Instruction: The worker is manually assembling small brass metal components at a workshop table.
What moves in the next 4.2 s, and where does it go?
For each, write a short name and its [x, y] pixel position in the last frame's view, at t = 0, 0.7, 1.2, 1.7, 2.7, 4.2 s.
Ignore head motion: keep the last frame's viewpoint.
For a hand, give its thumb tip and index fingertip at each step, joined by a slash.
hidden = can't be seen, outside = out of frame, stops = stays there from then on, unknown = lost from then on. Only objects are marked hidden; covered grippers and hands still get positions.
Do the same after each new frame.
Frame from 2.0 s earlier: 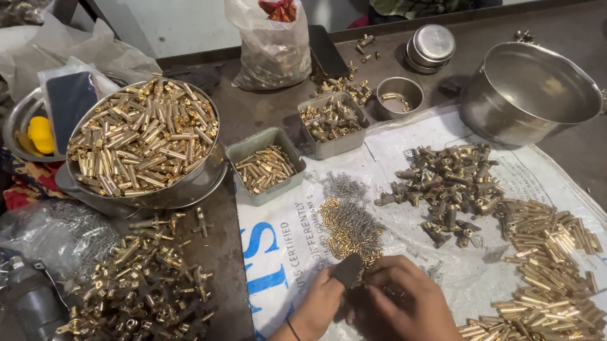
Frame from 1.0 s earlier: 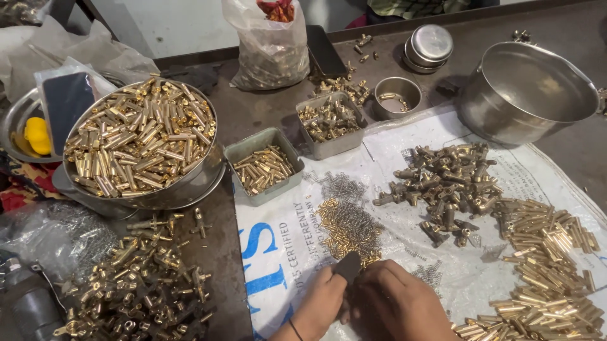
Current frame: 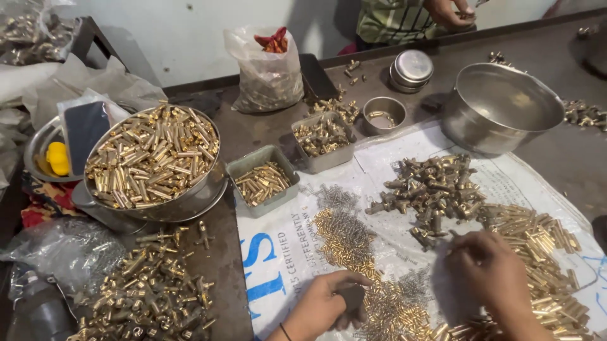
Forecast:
handful of brass fittings: [349, 305] [344, 307] [354, 334] [340, 311] [349, 314] [342, 308]
left hand: [358, 293]/[370, 286] [358, 320]/[352, 298] outside/[371, 317] [347, 318]/[344, 294] [366, 325]/[363, 311] [336, 278]/[350, 290]
right hand: [465, 254]/[459, 248] [393, 275]/[395, 264] [386, 328]/[383, 316] outside/[400, 339] [365, 294]/[358, 292] [357, 305]/[356, 291]

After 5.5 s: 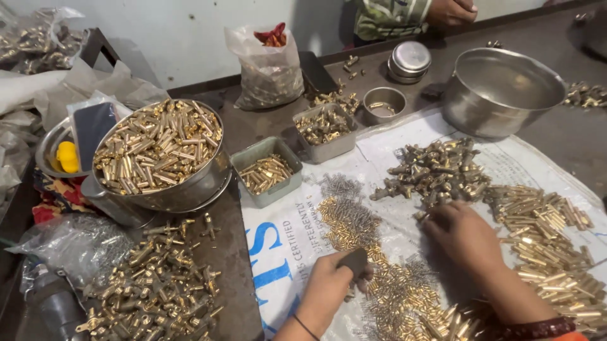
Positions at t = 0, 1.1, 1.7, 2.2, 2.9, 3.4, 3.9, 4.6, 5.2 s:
handful of brass fittings: [358, 279] hidden [347, 298] [360, 315] [329, 313] [331, 312] [335, 310] [340, 316] [345, 313]
left hand: [355, 266]/[368, 272] [373, 311]/[365, 257] [361, 309]/[366, 287] [365, 333]/[372, 311] [326, 276]/[343, 297] [321, 272]/[344, 293] [321, 272]/[347, 296] [331, 288]/[341, 296] [338, 278]/[349, 295]
right hand: [428, 224]/[435, 211] [385, 300]/[380, 285] [495, 235]/[496, 225] [387, 297]/[378, 286] [364, 274]/[356, 259] [377, 269]/[370, 255] [365, 280]/[365, 268] [355, 315]/[350, 299] [357, 304]/[358, 290]

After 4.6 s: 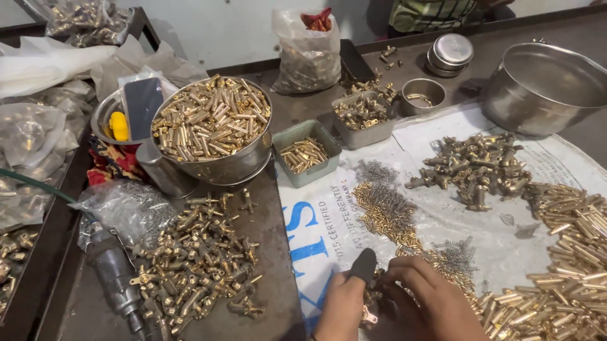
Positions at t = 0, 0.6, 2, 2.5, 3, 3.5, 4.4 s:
handful of brass fittings: [373, 298] [379, 295] [373, 298] [375, 300] [374, 302] [380, 313] hidden
left hand: [364, 271]/[374, 279] [373, 261]/[382, 279] [362, 259]/[384, 289] [366, 266]/[384, 290] [367, 275]/[383, 293] [372, 285]/[368, 288] [385, 226]/[382, 186]
right hand: [393, 295]/[389, 280] [392, 287]/[392, 274] [402, 264]/[400, 252] [403, 264]/[401, 251] [409, 273]/[395, 255] [392, 302]/[394, 289] [555, 160]/[551, 156]

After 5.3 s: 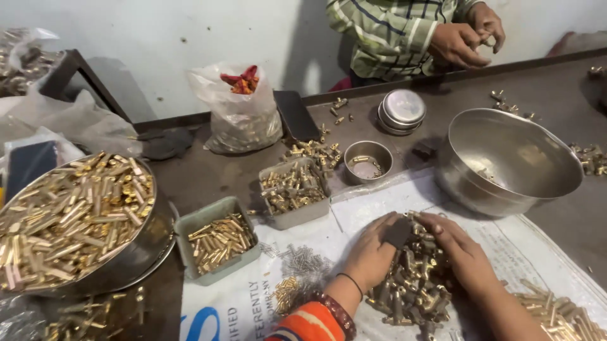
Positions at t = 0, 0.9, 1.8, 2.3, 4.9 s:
pile of dark brass fittings: [417, 275] [394, 310] [385, 315] stops
left hand: [395, 231]/[396, 214] outside/[299, 336] outside outside unknown
right hand: [436, 229]/[422, 218] outside outside outside unknown

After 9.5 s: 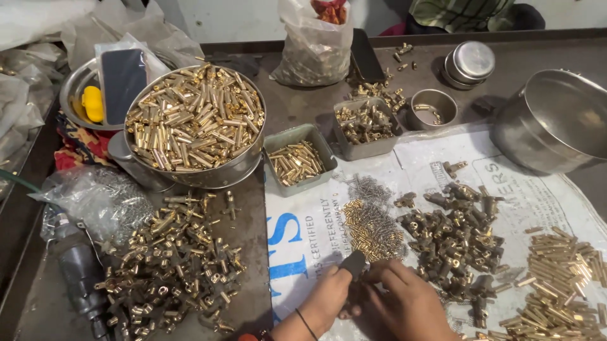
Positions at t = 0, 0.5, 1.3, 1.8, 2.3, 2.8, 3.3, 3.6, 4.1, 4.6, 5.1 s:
handful of brass fittings: [355, 292] [360, 312] [367, 297] [355, 284] [360, 282] [363, 284] [365, 287] [365, 290] [356, 289] [352, 289] [354, 299]
left hand: [354, 266]/[362, 280] [370, 289]/[374, 301] [364, 309]/[378, 290] [359, 301]/[373, 280] [377, 296]/[380, 280] [378, 298]/[381, 287] [363, 306]/[373, 296] [380, 307]/[380, 303] [357, 263]/[367, 285] [347, 267]/[359, 275] [364, 271]/[374, 288]
right hand: [370, 293]/[372, 279] [393, 251]/[394, 240] [354, 239]/[356, 233] [373, 283]/[372, 274] [507, 262]/[505, 249] [420, 269]/[415, 256] [385, 284]/[384, 270] [384, 286]/[378, 279] [378, 292]/[377, 280] [379, 287]/[377, 274] [382, 289]/[385, 277]

